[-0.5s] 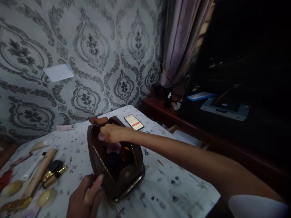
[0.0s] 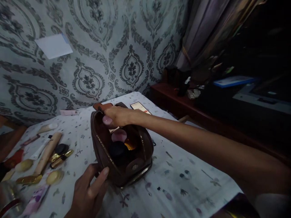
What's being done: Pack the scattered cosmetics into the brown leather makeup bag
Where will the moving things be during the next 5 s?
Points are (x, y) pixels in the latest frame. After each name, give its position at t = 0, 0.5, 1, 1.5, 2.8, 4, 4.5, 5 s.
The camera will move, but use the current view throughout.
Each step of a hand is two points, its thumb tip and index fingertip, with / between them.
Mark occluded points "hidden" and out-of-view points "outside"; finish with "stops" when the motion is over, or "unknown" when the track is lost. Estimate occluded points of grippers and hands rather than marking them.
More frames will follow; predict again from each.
left hand: (100, 177)/(105, 168) (100, 176)/(108, 166) (103, 178)/(109, 168) (102, 176)/(110, 172) stops
right hand: (108, 125)/(109, 123) (107, 119)/(106, 116) (106, 117)/(109, 114) (104, 120)/(107, 119) (106, 125)/(109, 122) (108, 124)/(110, 121) (107, 122)/(110, 119) (112, 130)/(109, 125)

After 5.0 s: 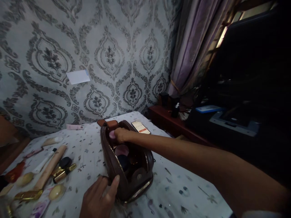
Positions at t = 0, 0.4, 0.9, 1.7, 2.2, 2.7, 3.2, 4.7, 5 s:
small amber bottle with gold cap: (64, 173) (64, 173) (64, 173) (64, 173) (64, 173) (64, 173) (66, 178) (79, 183) (79, 183)
left hand: (109, 189)/(116, 179) (108, 187)/(117, 179) (111, 191)/(114, 192) (53, 178)/(57, 172) (60, 177)/(59, 170) (65, 180)/(65, 172) (63, 182)/(65, 178) (78, 186)/(78, 177) (78, 184)/(78, 176)
right hand: (117, 144)/(114, 139) (118, 150)/(118, 145) (96, 179)/(85, 165) (77, 184)/(70, 179) (83, 182)/(79, 181) (82, 183)/(78, 183) (82, 184)/(77, 184) (78, 195)/(78, 190) (77, 196)/(80, 193)

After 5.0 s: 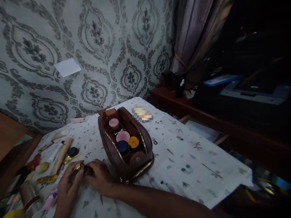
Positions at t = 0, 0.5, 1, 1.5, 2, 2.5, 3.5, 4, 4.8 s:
small amber bottle with gold cap: (84, 168) (81, 167) (83, 165) (81, 162) (82, 160) (80, 154) (42, 151) (77, 164) (79, 164)
left hand: (83, 169)/(83, 163) (79, 167)/(78, 161) (80, 163)/(78, 158) (78, 157)/(77, 151) (77, 157)/(76, 151) (76, 153)/(71, 150) (32, 148)/(30, 145) (73, 162)/(74, 158) (54, 174)/(61, 168)
right hand: (85, 178)/(86, 176) (83, 179)/(85, 174) (84, 178)/(83, 170) (82, 174)/(85, 168) (84, 171)/(87, 170) (85, 170)/(84, 173) (83, 171)/(83, 174) (83, 171)/(84, 165) (83, 172)/(83, 166)

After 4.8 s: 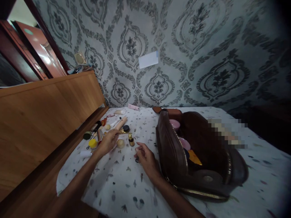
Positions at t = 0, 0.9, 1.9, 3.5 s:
silver bottle with red band: (100, 136) (100, 146) (157, 133) hidden
left hand: (118, 136)/(121, 135) (102, 141)/(106, 142) (159, 135)/(155, 135) unknown
right hand: (137, 148)/(135, 144) (136, 149)/(134, 146) (128, 163)/(126, 164) (128, 163)/(127, 161)

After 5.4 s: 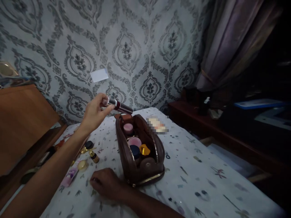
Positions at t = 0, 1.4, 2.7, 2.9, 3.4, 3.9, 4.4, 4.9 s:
small amber bottle with gold cap: (94, 156) (94, 156) (89, 159) (89, 160) (84, 160) stops
silver bottle with red band: (118, 105) (103, 147) stops
foundation bottle with black cap: hidden (33, 163) (33, 163) (33, 163) (35, 160) (36, 158) (38, 156) (82, 179)
left hand: (111, 105)/(106, 102) (87, 152)/(89, 148) (91, 151)/(91, 153) (94, 153)/(93, 155) (56, 147)/(56, 148) unknown
right hand: (91, 183)/(90, 185) (106, 160)/(104, 156) (105, 161)/(104, 157) (104, 161)/(103, 156) (104, 161)/(102, 156) (103, 161)/(102, 156) (95, 168)/(91, 165) (81, 179)/(82, 178)

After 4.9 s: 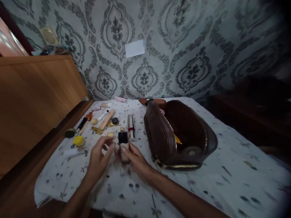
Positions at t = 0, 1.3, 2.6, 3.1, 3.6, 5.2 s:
foundation bottle with black cap: (124, 147) (119, 151) (122, 147) (123, 148) (122, 149) hidden
left hand: (117, 145)/(116, 141) (109, 131)/(111, 135) (116, 138)/(116, 139) (118, 141)/(116, 141) (117, 142)/(116, 142) unknown
right hand: (121, 147)/(118, 146) (117, 156)/(118, 157) (120, 151)/(120, 153) (121, 151)/(124, 156) (120, 150)/(124, 157) (125, 138)/(114, 152)

